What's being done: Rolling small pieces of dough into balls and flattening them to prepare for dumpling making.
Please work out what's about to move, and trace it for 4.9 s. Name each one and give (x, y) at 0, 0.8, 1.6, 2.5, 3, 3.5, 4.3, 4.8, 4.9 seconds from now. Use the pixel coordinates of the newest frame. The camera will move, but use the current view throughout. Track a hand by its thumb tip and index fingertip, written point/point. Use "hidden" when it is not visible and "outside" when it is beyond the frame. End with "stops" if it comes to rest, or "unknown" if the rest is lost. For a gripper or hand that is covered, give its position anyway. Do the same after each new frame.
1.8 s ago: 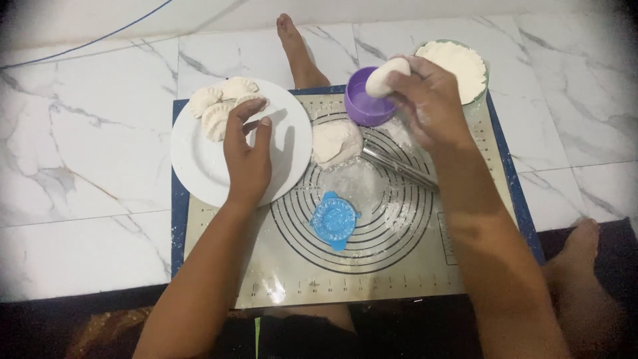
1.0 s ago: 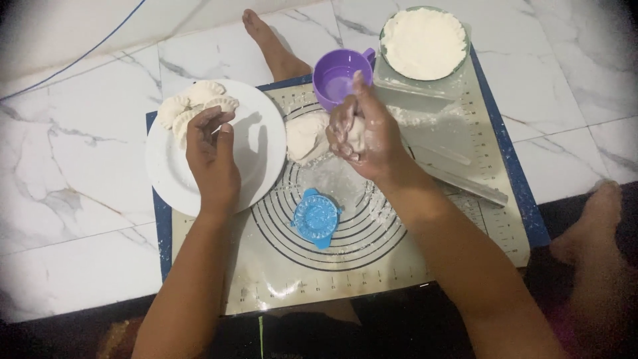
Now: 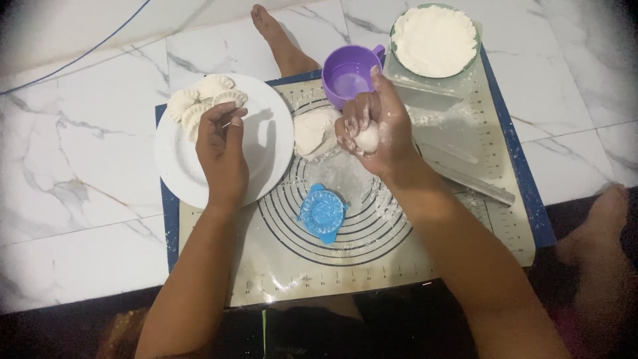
small piece of white dough: (366, 137) (348, 130) (349, 126) (348, 126) (346, 117) (365, 129) (367, 130) (359, 139) (361, 141)
left hand: (239, 119)/(234, 105) (230, 118)/(237, 113) (242, 122)/(252, 119) stops
right hand: (382, 66)/(366, 124) (354, 134)/(354, 107) (364, 83)/(347, 98) (329, 139)/(333, 105) (356, 94)/(339, 89) (365, 85)/(360, 121) (400, 72)/(372, 114) (381, 78)/(361, 110) (397, 73)/(374, 120)

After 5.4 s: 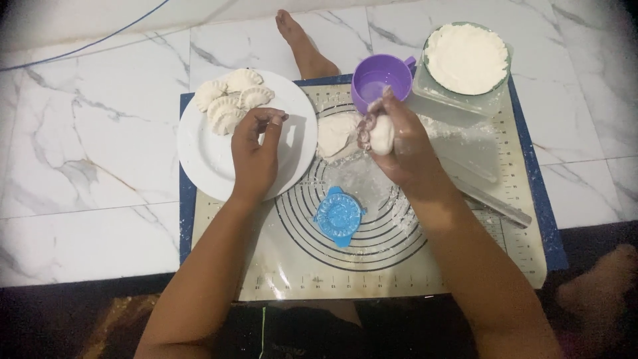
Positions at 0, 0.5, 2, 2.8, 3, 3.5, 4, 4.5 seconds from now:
small piece of white dough: (382, 135) (387, 129) (399, 136) (401, 138) (392, 128) (401, 130) (397, 139) (349, 130)
left hand: (275, 117)/(282, 116) (275, 118)/(283, 117) (275, 119)/(282, 117) (273, 119)/(281, 119) (273, 118)/(281, 120) (270, 118)/(276, 119) (242, 109)/(239, 86) (326, 141)/(337, 122)
right hand: (361, 140)/(374, 90) (403, 89)/(385, 105) (418, 87)/(406, 110) (424, 91)/(405, 122) (414, 94)/(400, 104) (414, 86)/(397, 118) (412, 93)/(392, 128) (341, 151)/(340, 114)

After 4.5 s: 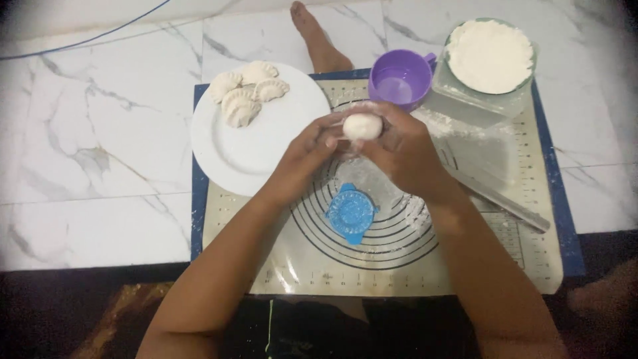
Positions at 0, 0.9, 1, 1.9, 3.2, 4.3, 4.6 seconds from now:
small piece of white dough: (362, 127) (340, 144) (340, 145) (340, 154) (343, 143) (346, 135) (348, 141)
left hand: (338, 137)/(349, 117) (345, 158)/(337, 120) (343, 157)/(336, 109) (346, 163)/(339, 120) (341, 148)/(336, 114) (342, 152)/(325, 115) (343, 156)/(329, 118)
right hand: (353, 148)/(353, 110) (340, 157)/(338, 126) (340, 160)/(339, 132) (336, 169)/(336, 136) (337, 166)/(342, 123) (349, 138)/(349, 116) (351, 142)/(351, 137)

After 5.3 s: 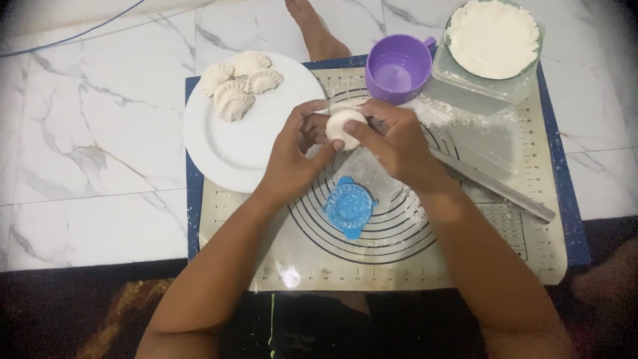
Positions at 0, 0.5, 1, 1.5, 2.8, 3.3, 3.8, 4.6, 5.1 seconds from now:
left hand: (342, 145)/(327, 103) (341, 147)/(328, 107) (338, 139)/(323, 104) (332, 131)/(327, 110) (334, 137)/(329, 110) (336, 136)/(329, 114) (335, 132)/(330, 118) (336, 133)/(332, 118) (336, 134)/(330, 105)
right hand: (347, 126)/(348, 124) (343, 125)/(346, 127) (352, 120)/(351, 117) (348, 120)/(347, 113) (342, 127)/(342, 112) (347, 125)/(348, 98) (343, 123)/(339, 125) (350, 121)/(346, 118) (343, 124)/(344, 120)

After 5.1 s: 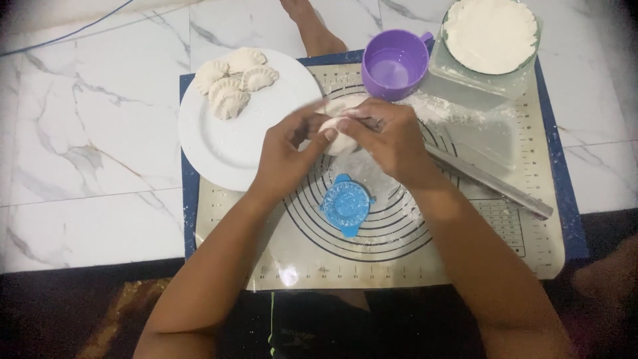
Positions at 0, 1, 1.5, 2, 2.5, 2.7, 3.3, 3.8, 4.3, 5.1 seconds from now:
small piece of white dough: (339, 136) (341, 138) (345, 137) (344, 139) (346, 133) (344, 138) (345, 133) (345, 134) (354, 121) (360, 117)
left hand: (333, 134)/(327, 104) (335, 146)/(328, 115) (337, 148)/(327, 118) (334, 147)/(329, 122) (338, 148)/(326, 107) (331, 147)/(331, 120) (335, 144)/(329, 117) (337, 145)/(331, 107) (327, 127)/(313, 98) (324, 127)/(320, 108)
right hand: (339, 123)/(341, 120) (342, 126)/(343, 128) (340, 132)/(341, 138) (342, 127)/(347, 144) (344, 126)/(345, 128) (347, 121)/(347, 131) (346, 122)/(345, 126) (343, 134)/(343, 133) (347, 122)/(352, 108) (363, 102)/(362, 93)

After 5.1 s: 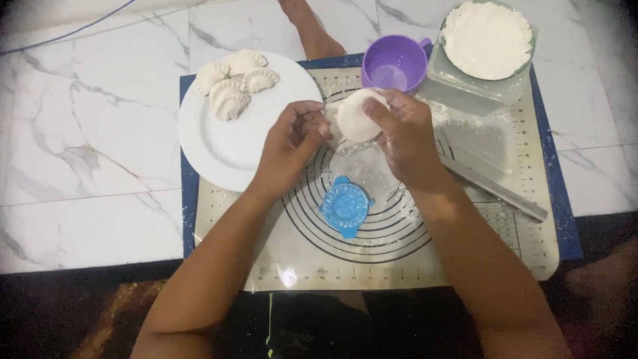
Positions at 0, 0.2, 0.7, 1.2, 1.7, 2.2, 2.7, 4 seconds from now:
small piece of white dough: (362, 116) (354, 117) (345, 124) (345, 132) (345, 135) stops
left hand: (326, 125)/(322, 106) (342, 140)/(332, 115) (328, 128)/(324, 119) (329, 128)/(328, 118) (331, 132)/(329, 115) (337, 137)/(328, 110) (333, 135)/(329, 117) (337, 142)/(330, 116)
right hand: (366, 100)/(365, 92) (359, 108)/(360, 98) (350, 113)/(350, 109) (339, 125)/(342, 112) (348, 122)/(348, 120) (353, 117)/(356, 116) (350, 117)/(353, 112) (355, 117)/(354, 120)

